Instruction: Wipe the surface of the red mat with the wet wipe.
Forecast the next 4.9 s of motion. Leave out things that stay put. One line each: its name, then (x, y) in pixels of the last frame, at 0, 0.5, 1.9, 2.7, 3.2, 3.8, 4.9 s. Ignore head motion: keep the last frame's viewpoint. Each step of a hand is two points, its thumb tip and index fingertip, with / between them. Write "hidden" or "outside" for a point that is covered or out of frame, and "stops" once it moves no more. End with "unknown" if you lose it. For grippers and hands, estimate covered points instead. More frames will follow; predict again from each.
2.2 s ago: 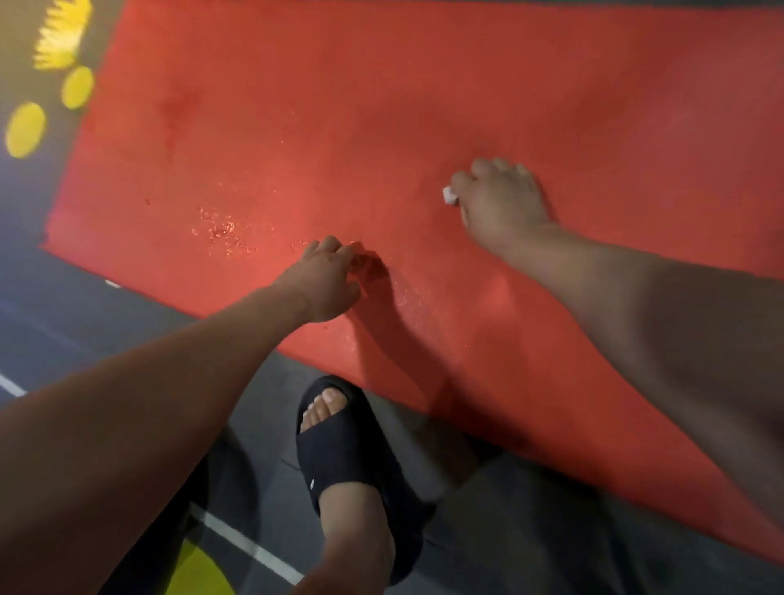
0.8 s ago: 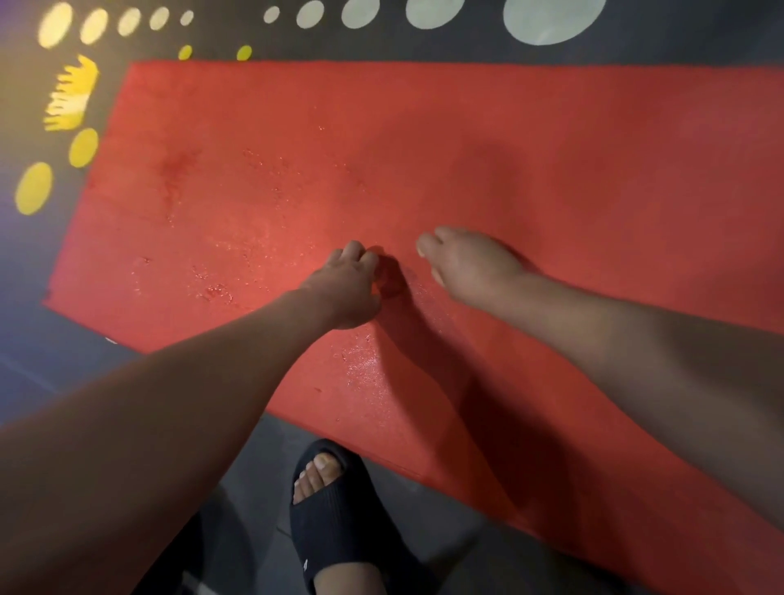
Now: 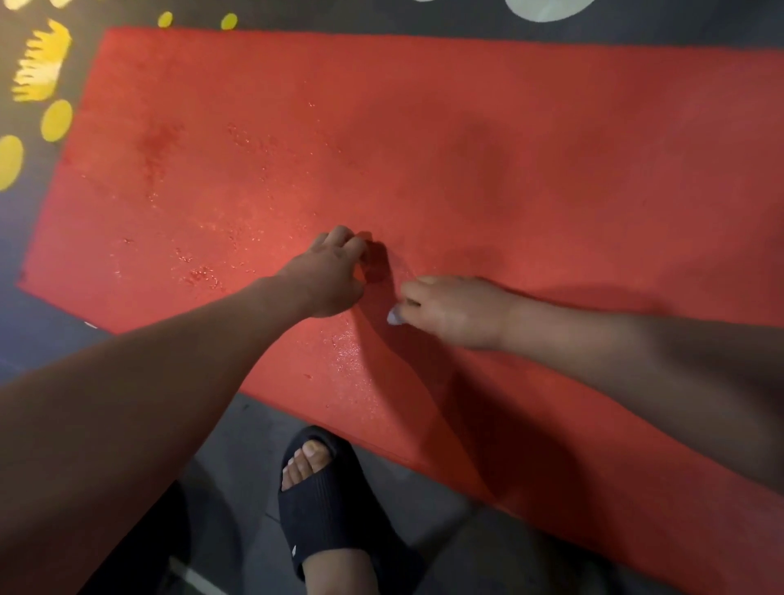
white wet wipe: (396, 317) (422, 214) (471, 131) (478, 56) (428, 95) (452, 45) (390, 69)
left hand: (355, 282)/(363, 253) (365, 202)/(364, 184) (389, 145)/(383, 112) (389, 144)/(383, 112) (390, 144)/(384, 111) (390, 144)/(383, 112) (391, 149)/(381, 129)
right hand: (393, 328)/(402, 318) (433, 222)/(426, 216) (477, 136)/(474, 127) (483, 59)/(490, 66) (439, 100)/(440, 106) (452, 38)/(467, 50) (396, 71)/(403, 82)

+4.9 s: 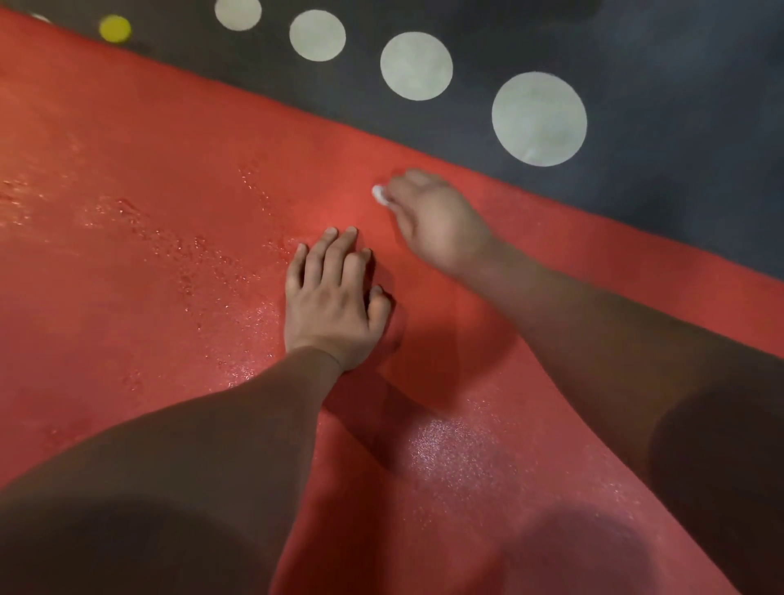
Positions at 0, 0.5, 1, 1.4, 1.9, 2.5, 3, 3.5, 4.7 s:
white wet wipe: (380, 194) (407, 292) (410, 364) (423, 360) (379, 398) (403, 306) (388, 291) (387, 251) (391, 430)
left hand: (375, 289)/(360, 256) (369, 289)/(361, 260) (369, 287)/(360, 258) (369, 296)/(366, 252) (329, 348)/(321, 295) (334, 348)/(322, 293) (335, 348)/(324, 293) (335, 348)/(324, 293) (310, 410)/(314, 347)
right hand: (388, 201)/(393, 209) (422, 301)/(420, 301) (430, 378)/(417, 368) (434, 376)/(433, 366) (395, 413)/(392, 401) (417, 317)/(414, 309) (405, 300)/(403, 293) (401, 259)/(403, 255) (398, 441)/(405, 430)

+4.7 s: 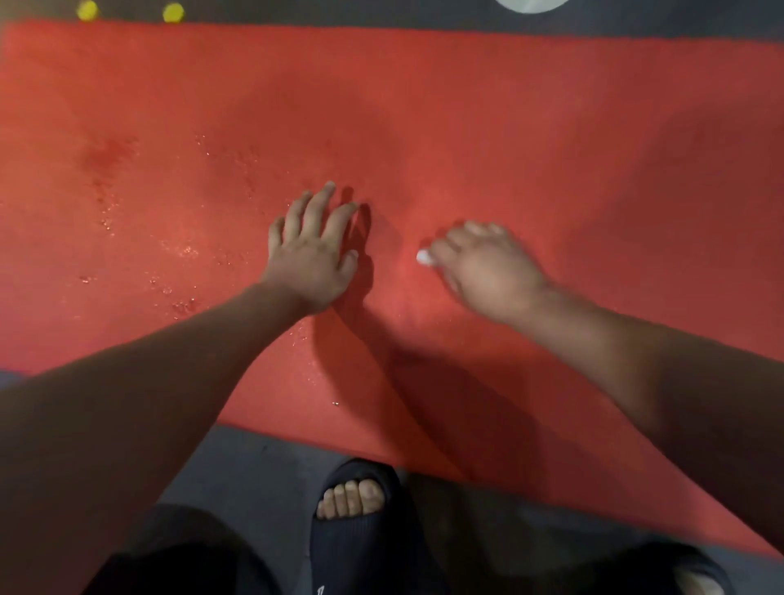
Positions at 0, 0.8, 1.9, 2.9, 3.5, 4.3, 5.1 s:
white wet wipe: (424, 258) (371, 350) (383, 232) (353, 229) (355, 166) (366, 63) (361, 47)
left hand: (354, 254)/(350, 203) (337, 278)/(322, 238) (321, 269)/(319, 236) (318, 194)/(303, 168) stops
right hand: (431, 265)/(437, 258) (387, 354)/(377, 347) (394, 231)/(400, 232) (373, 233)/(365, 230) (372, 171)/(371, 169) (372, 64)/(380, 69) (363, 41)/(376, 52)

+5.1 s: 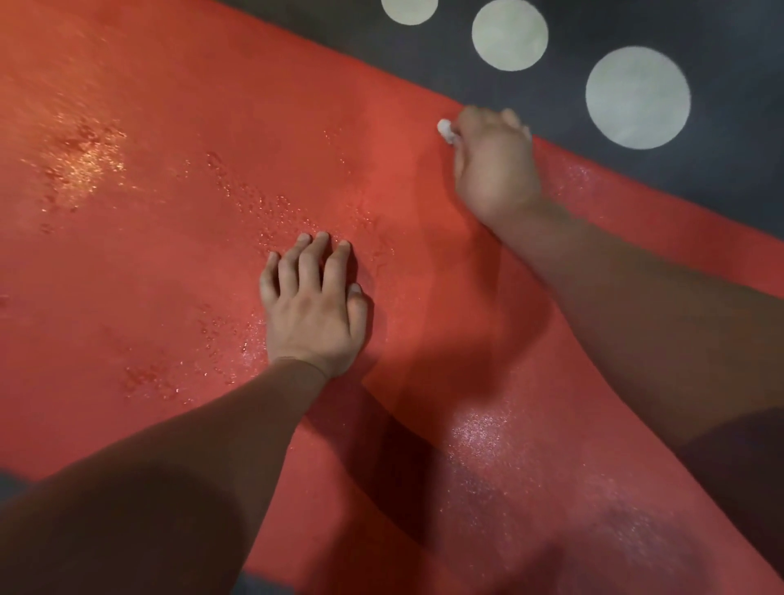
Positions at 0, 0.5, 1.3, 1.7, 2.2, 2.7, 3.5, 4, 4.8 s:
white wet wipe: (447, 131) (423, 187) (390, 398) (400, 535) hidden hidden hidden outside (379, 429)
left hand: (349, 286)/(333, 245) (349, 288)/(334, 245) (344, 290)/(337, 250) (339, 454)/(337, 404) unknown
right hand: (455, 130)/(460, 140) (433, 191)/(437, 196) (411, 410)/(401, 397) (416, 544)/(408, 533) unknown

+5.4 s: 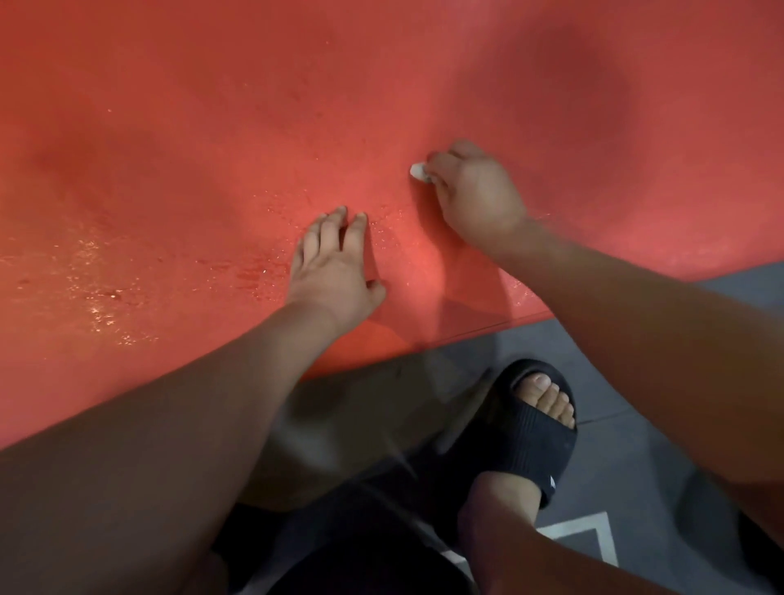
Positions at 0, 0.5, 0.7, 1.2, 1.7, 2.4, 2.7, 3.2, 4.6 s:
white wet wipe: (421, 173) (427, 225) (429, 277) (461, 254) (504, 261) (478, 303) (553, 262) (392, 297) (406, 218)
left hand: (383, 280)/(356, 208) (385, 283)/(360, 211) (381, 286)/(368, 219) (380, 288)/(369, 221) (379, 285)/(370, 222) (382, 287)/(371, 223) (381, 288)/(369, 223) (325, 337)/(308, 249) (320, 285)/(275, 196)
right hand: (425, 173)/(432, 180) (434, 233)/(435, 233) (435, 282)/(432, 275) (476, 266)/(466, 255) (520, 279)/(513, 266) (492, 328)/(485, 312) (572, 283)/(571, 277) (414, 316)/(392, 301) (409, 246)/(408, 225)

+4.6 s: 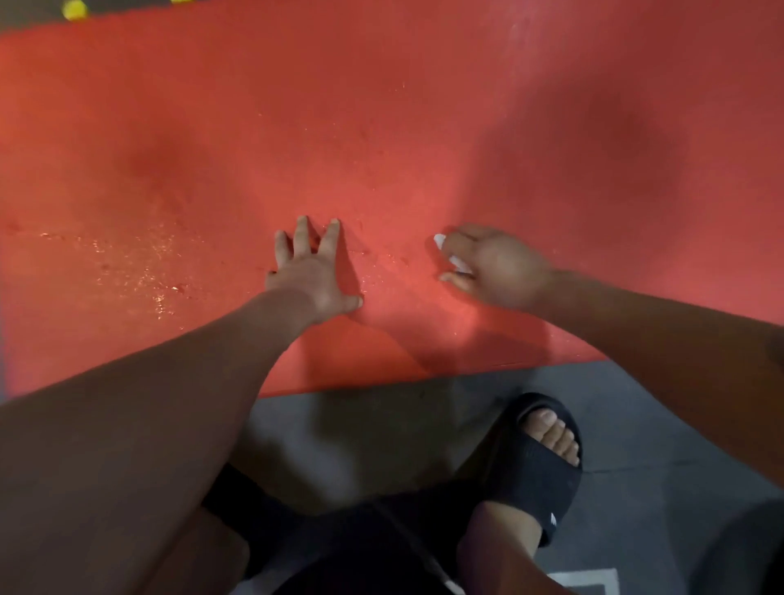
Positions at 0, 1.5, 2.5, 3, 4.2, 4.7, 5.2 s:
white wet wipe: (448, 250) (402, 259) (429, 173) (424, 174) (391, 166) (373, 177) (394, 144)
left hand: (361, 302)/(332, 217) (357, 254)/(331, 158) (356, 235)/(344, 139) (362, 237)/(345, 139) (337, 196)/(302, 96) (337, 205)/(305, 105) (336, 200)/(307, 102)
right hand: (449, 276)/(450, 257) (419, 276)/(409, 257) (428, 182)/(437, 180) (424, 185)/(429, 173) (404, 185)/(397, 169) (384, 187)/(383, 176) (396, 157)/(402, 143)

